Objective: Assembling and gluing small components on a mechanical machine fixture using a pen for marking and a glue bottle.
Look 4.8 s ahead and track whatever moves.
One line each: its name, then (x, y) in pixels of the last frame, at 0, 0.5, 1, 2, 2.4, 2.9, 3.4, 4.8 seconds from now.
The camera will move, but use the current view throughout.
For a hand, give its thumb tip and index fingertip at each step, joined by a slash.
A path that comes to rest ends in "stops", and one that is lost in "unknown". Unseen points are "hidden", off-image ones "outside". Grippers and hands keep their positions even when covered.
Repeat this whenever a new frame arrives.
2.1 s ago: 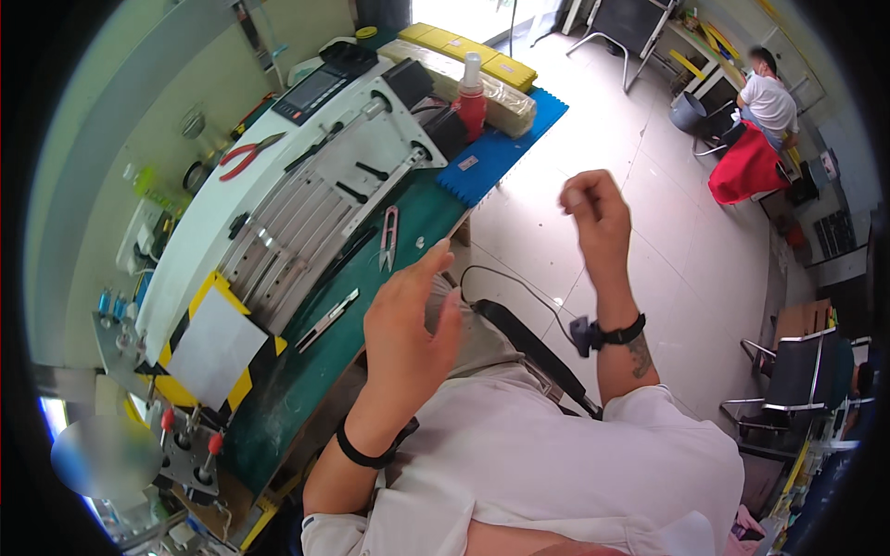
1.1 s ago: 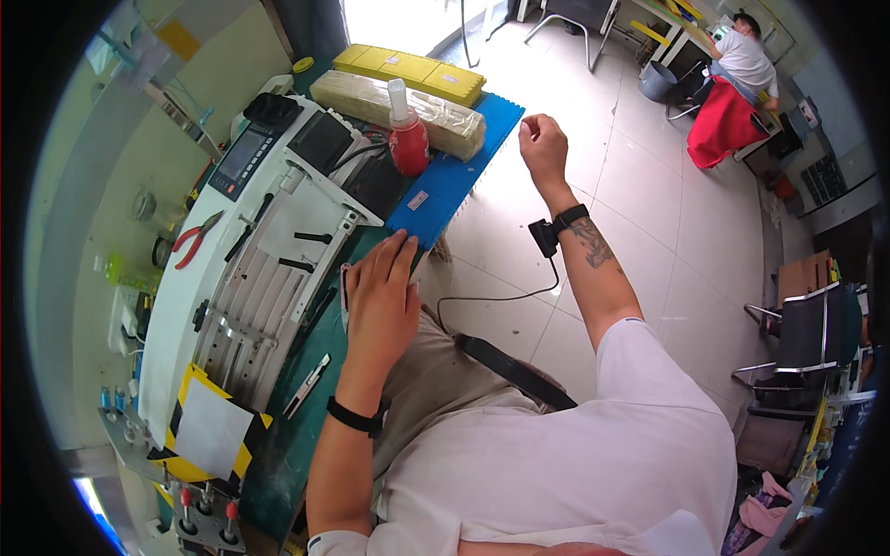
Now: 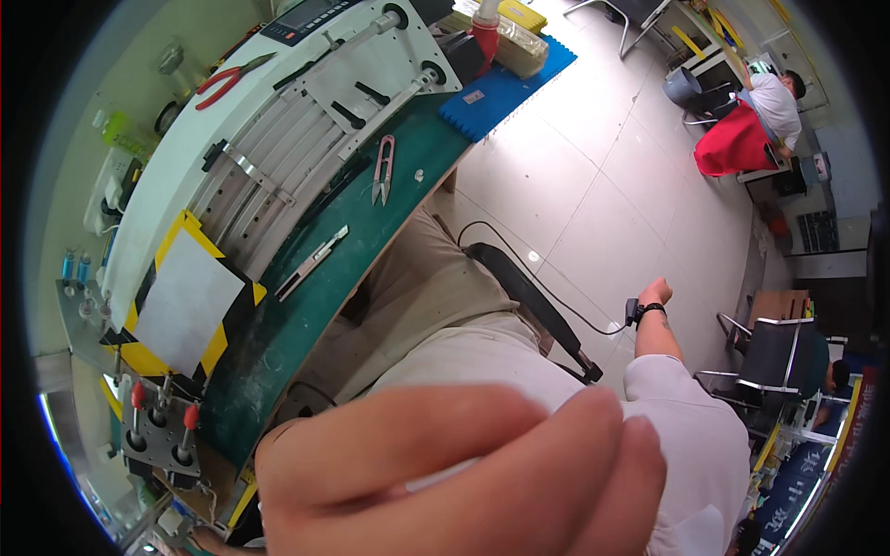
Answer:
left hand: (698, 464)/(710, 453) (407, 279)/(412, 269) (378, 267)/(377, 261) (386, 158)/(377, 135) (364, 293)/(374, 257) (257, 454)/(214, 385) (236, 403)/(237, 379) (203, 414)/(203, 419)
right hand: (658, 280)/(653, 281) (447, 270)/(451, 261) (397, 267)/(397, 265) (419, 105)/(426, 103) (428, 193)/(438, 197) (247, 391)/(223, 387) (229, 336)/(218, 337) (252, 364)/(206, 368)

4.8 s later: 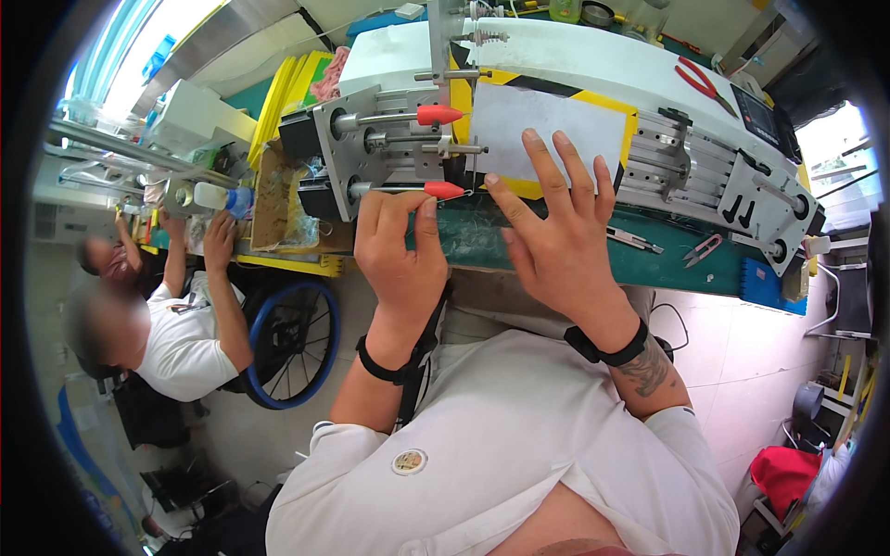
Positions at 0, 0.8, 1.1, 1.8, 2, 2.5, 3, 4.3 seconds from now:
left hand: (430, 200)/(428, 202) (607, 298)/(616, 281) (690, 303)/(731, 288) (696, 292)/(737, 282) (703, 304)/(739, 293) (664, 325)/(680, 337) (675, 298)/(672, 297) (674, 291)/(670, 289)
right hand: (520, 230)/(492, 184) (770, 304)/(778, 293) (787, 322)/(789, 319) (801, 314)/(798, 314) (766, 373)/(761, 381) (716, 390)/(714, 392) (675, 315)/(680, 318) (677, 308)/(682, 307)

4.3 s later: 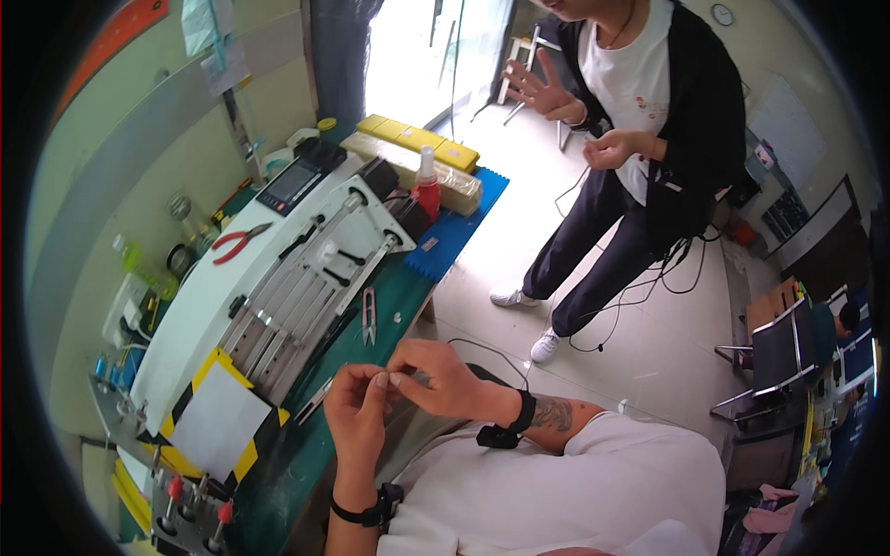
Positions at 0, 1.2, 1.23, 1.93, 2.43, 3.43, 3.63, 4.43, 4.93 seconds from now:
left hand: (379, 374)/(378, 375) (400, 390)/(396, 390) (407, 392)/(402, 391) (642, 497)/(661, 485) (364, 345)/(363, 345) (329, 334)/(330, 326) (322, 311)/(319, 290) (331, 484)/(347, 455) (233, 518)/(203, 467)
right hand: (395, 377)/(396, 372) (476, 270)/(482, 235) (477, 270)/(483, 235) (477, 271)/(486, 237) (387, 355)/(388, 346) (334, 210)/(341, 207) (352, 229)/(355, 230) (358, 312)/(363, 316) (218, 484)/(205, 477)

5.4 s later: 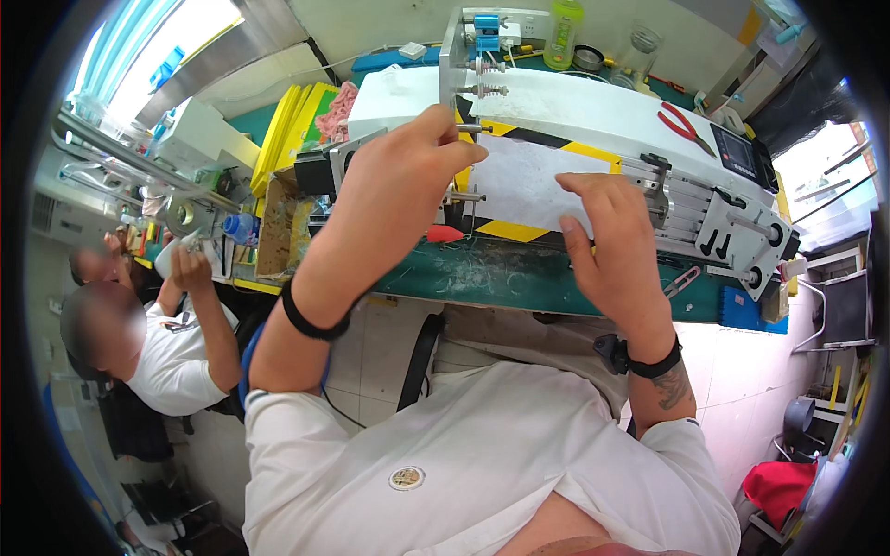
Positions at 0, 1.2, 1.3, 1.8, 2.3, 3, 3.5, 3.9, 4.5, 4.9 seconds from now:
left hand: (447, 166)/(475, 154) (478, 158)/(475, 156) (458, 160)/(455, 162) (467, 164)/(471, 147) (427, 173)/(421, 178) (482, 233)/(477, 240) (548, 355)/(536, 356) (549, 367)/(542, 368) (537, 345)/(532, 349) (519, 320)/(515, 329)
right hand: (570, 218)/(565, 187) (505, 210)/(484, 162) (506, 212)/(485, 163) (507, 210)/(485, 163) (510, 213)/(486, 168) (556, 250)/(534, 212) (726, 531)/(716, 538) (729, 552)/(722, 553) (777, 405)/(775, 404) (793, 282)/(808, 279)

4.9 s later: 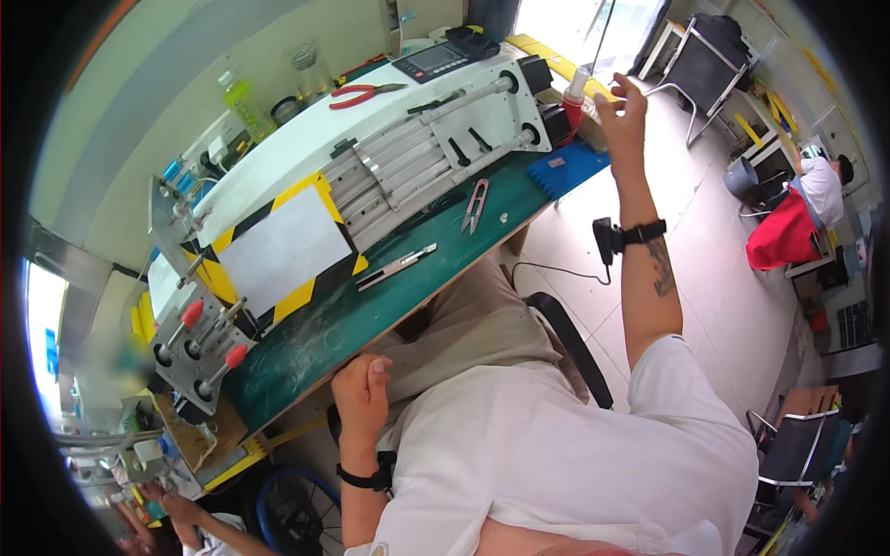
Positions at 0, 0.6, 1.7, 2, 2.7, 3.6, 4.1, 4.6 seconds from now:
small white glue bottle: (578, 83) (608, 112) (247, 197) (247, 201) (254, 193) (270, 257) (268, 263) (275, 259)
left hand: (372, 362)/(383, 369) (408, 374)/(410, 368) (211, 325)/(212, 322) (261, 324)/(251, 319) (259, 322)/(253, 319) (264, 368)/(269, 368) (303, 373)/(293, 360) (303, 371)/(296, 362)
right hand: (595, 95)/(610, 77) (625, 116)/(589, 81) (210, 201)/(218, 205) (216, 205)/(219, 206) (225, 193)/(230, 195) (248, 267)/(253, 257) (250, 272)/(255, 263) (260, 267)/(265, 258)

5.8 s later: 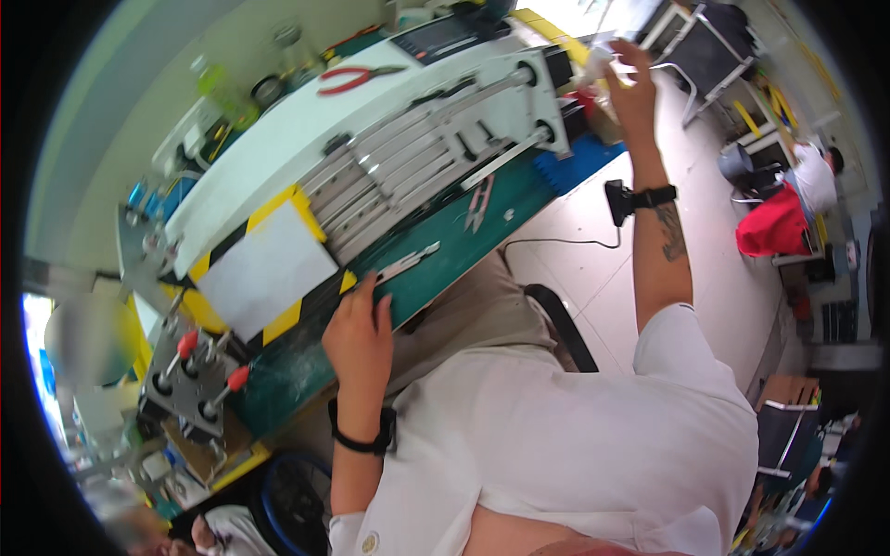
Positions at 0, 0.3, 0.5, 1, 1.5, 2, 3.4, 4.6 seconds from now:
small white glue bottle: (599, 58) (582, 80) stops
slim silver utility knife: (405, 263) (406, 266) (402, 286) (365, 314) (185, 318) (189, 317) (210, 325) (263, 356)
left hand: (385, 298)/(374, 279) (393, 279)/(384, 271) (410, 290)/(398, 283) (256, 355)/(245, 352) (248, 330)/(241, 336) (247, 330)/(243, 333) (206, 307)/(205, 300) (297, 357)/(295, 356)
right hand: (603, 59)/(613, 39) (475, 236)/(459, 231) (431, 287)/(415, 268) (388, 328)/(386, 326) (220, 311)/(222, 309) (220, 309)/(218, 305) (226, 310)/(220, 301) (278, 349)/(280, 342)

